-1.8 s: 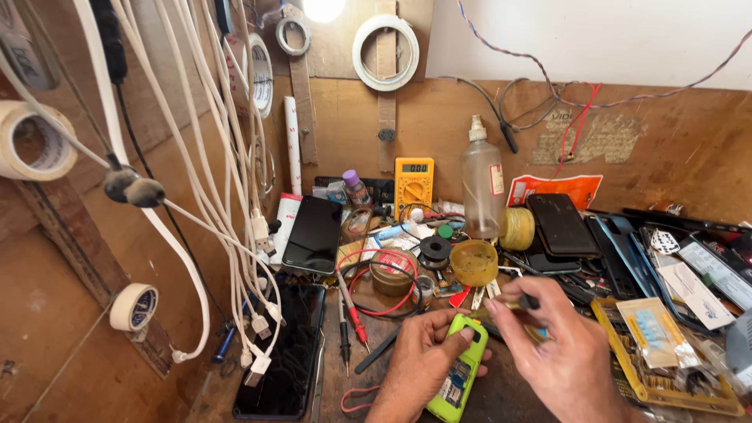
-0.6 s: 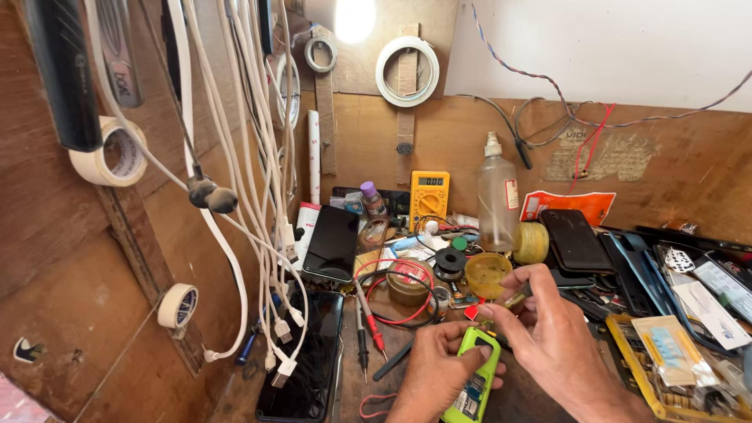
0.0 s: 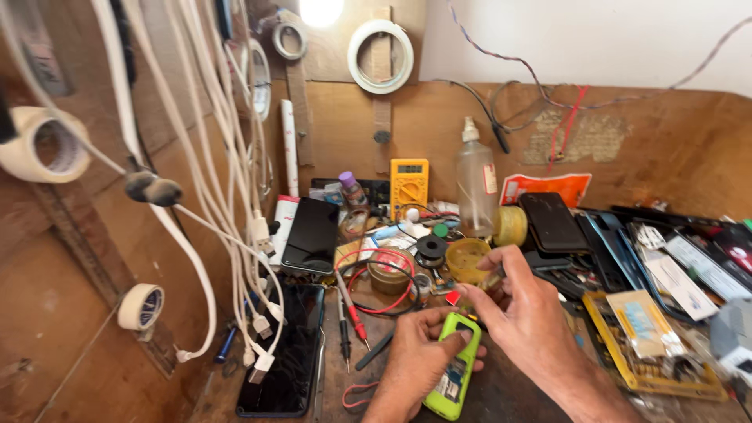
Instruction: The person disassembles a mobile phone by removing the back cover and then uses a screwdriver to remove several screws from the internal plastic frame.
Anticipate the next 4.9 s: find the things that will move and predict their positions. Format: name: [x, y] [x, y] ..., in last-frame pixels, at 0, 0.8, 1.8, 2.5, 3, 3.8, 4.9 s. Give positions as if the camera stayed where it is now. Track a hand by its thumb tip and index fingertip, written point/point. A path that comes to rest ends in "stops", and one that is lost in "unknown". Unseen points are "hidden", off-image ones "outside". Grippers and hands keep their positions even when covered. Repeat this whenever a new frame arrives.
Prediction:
brass precision screwdriver with black cap: [489, 286] [489, 292] [482, 286] [539, 283] [561, 296] hidden hidden
small yellow flux jar: [469, 260] [469, 260] [469, 260] [469, 260] [469, 260] [465, 260] [429, 236]
round jar lid with blue label: [561, 325] [561, 325] [561, 325] [561, 325] [540, 309] [465, 241] [431, 219]
right hand: [467, 291]/[483, 266] [473, 299]/[480, 268] [462, 297]/[478, 272] [552, 266]/[546, 250] [526, 325]/[560, 305] [458, 263]/[477, 224] [416, 239]/[449, 215]

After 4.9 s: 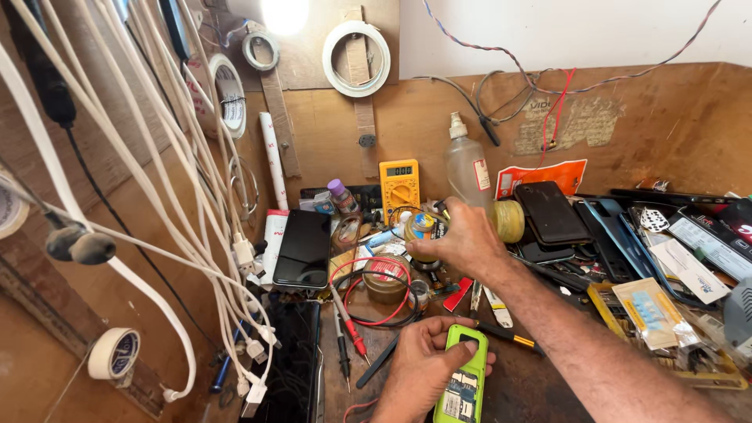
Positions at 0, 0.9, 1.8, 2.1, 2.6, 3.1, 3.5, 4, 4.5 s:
lime green mobile phone: [462, 380] [462, 382] [475, 388] [469, 379] [470, 376] [474, 372] [482, 383] stops
brass precision screwdriver with black cap: hidden [555, 300] [566, 292] [528, 337] [529, 335] [517, 333] [514, 325] [520, 335] [527, 325]
left hand: [473, 346]/[476, 326] [471, 344]/[474, 324] [481, 347]/[473, 321] [470, 336]/[473, 320] [460, 332]/[462, 315] [456, 327]/[449, 309] [465, 339]/[467, 324] stops
right hand: [412, 248]/[445, 218] [533, 312]/[546, 304] [539, 301]/[548, 305] [503, 339]/[512, 331] [504, 343]/[512, 334] [497, 348]/[513, 343] [500, 333]/[505, 326] [494, 348]/[503, 339] [499, 336]/[509, 334]

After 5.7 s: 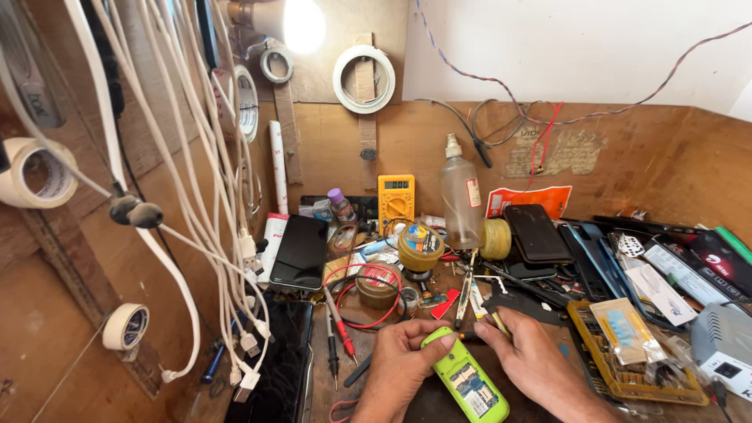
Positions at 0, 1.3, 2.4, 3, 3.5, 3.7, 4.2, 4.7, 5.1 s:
brass precision screwdriver with black cap: [502, 325] [499, 341] [459, 314] [476, 293] [471, 303] [470, 303] [463, 305] [458, 304] [454, 296]
left hand: [452, 340]/[451, 329] [445, 337]/[430, 321] [447, 339]/[450, 328] stops
right hand: [475, 327]/[486, 336] [483, 346]/[493, 343] [440, 320]/[446, 327] [473, 297]/[462, 286] [475, 309]/[488, 268] [473, 313]/[483, 273] [462, 311]/[471, 277] [449, 302]/[452, 282] [444, 306]/[448, 286]

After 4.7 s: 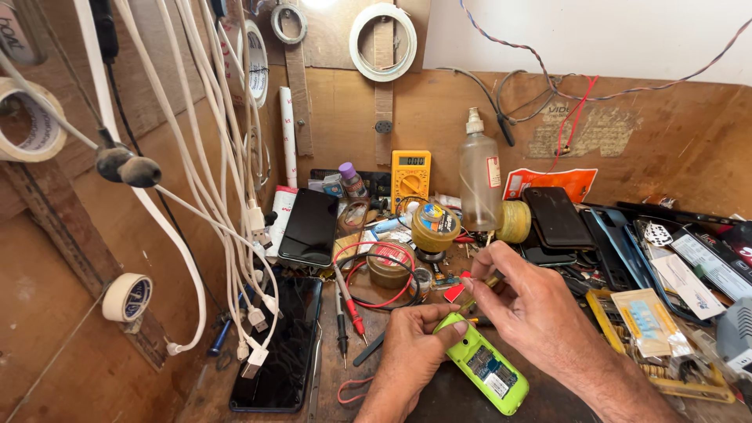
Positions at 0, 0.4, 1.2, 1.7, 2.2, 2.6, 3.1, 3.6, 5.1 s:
brass precision screwdriver with black cap: [483, 289] [478, 281] [477, 281] [480, 282] [478, 285] [478, 283] [476, 279] [476, 282] [545, 271]
right hand: [472, 288]/[476, 266] [467, 291]/[472, 270] [459, 289]/[472, 265] [464, 292]/[466, 265] [460, 292]/[473, 268] [459, 293]/[468, 271] [462, 287]/[471, 269] [460, 285]/[476, 261] [539, 258]/[548, 237]

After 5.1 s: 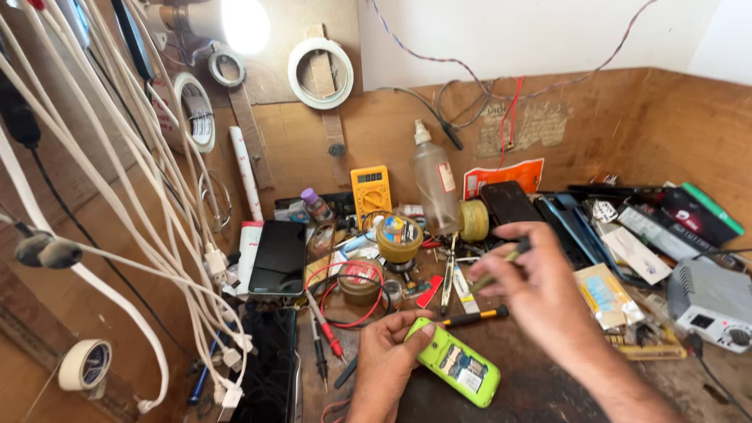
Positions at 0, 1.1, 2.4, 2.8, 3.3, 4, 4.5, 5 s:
lime green mobile phone: [452, 361] [433, 325] [452, 348] [453, 357] [452, 356] [447, 353] [447, 359] [443, 358]
brass precision screwdriver with black cap: [496, 269] hidden [525, 299] [503, 302] [501, 309] [505, 316] [514, 307] [502, 285]
black and yellow screwdriver: [472, 317] [484, 295] [428, 301] stops
left hand: [430, 330]/[433, 318] [421, 320]/[433, 300] [454, 333]/[465, 323] [460, 345]/[473, 326] [459, 344]/[472, 320] [457, 337]/[467, 317] [447, 323]/[468, 303] [439, 325]/[460, 302]
right hand: [489, 258]/[495, 237] [491, 306]/[486, 285] [511, 308]/[518, 304] [484, 306]/[481, 314] [477, 309]/[472, 319] [480, 317]/[471, 315] [495, 288]/[484, 289] [504, 285]/[511, 270]

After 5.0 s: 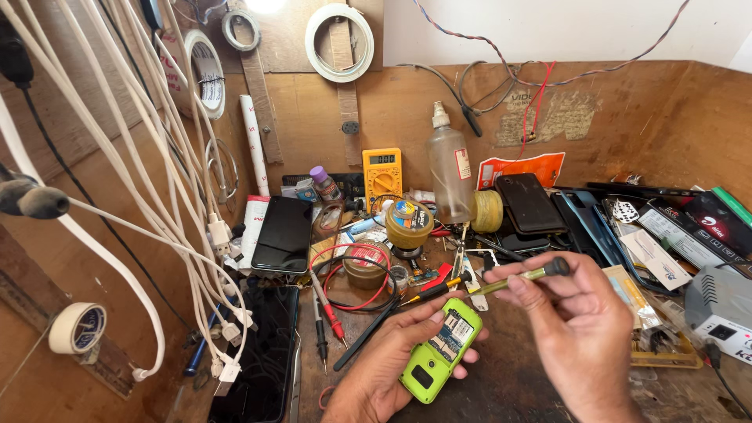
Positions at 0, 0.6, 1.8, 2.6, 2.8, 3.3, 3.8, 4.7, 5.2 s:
brass precision screwdriver with black cap: [513, 280] [503, 293] [486, 282] [476, 268] [480, 268] [478, 270] [480, 268] [480, 270] [572, 244]
left hand: [441, 316]/[464, 294] [441, 314]/[465, 294] [456, 334]/[465, 297] [450, 332]/[463, 302] [450, 333]/[463, 301] [449, 333]/[463, 299] [448, 334]/[463, 301] [448, 336]/[465, 303] [452, 319]/[458, 295]
right hand: [516, 280]/[525, 264] [504, 297]/[525, 264] [477, 289]/[488, 262] [460, 277]/[471, 253] [464, 277]/[472, 250] [462, 278]/[477, 249] [462, 279]/[476, 253] [463, 281]/[472, 255] [554, 242]/[566, 217]

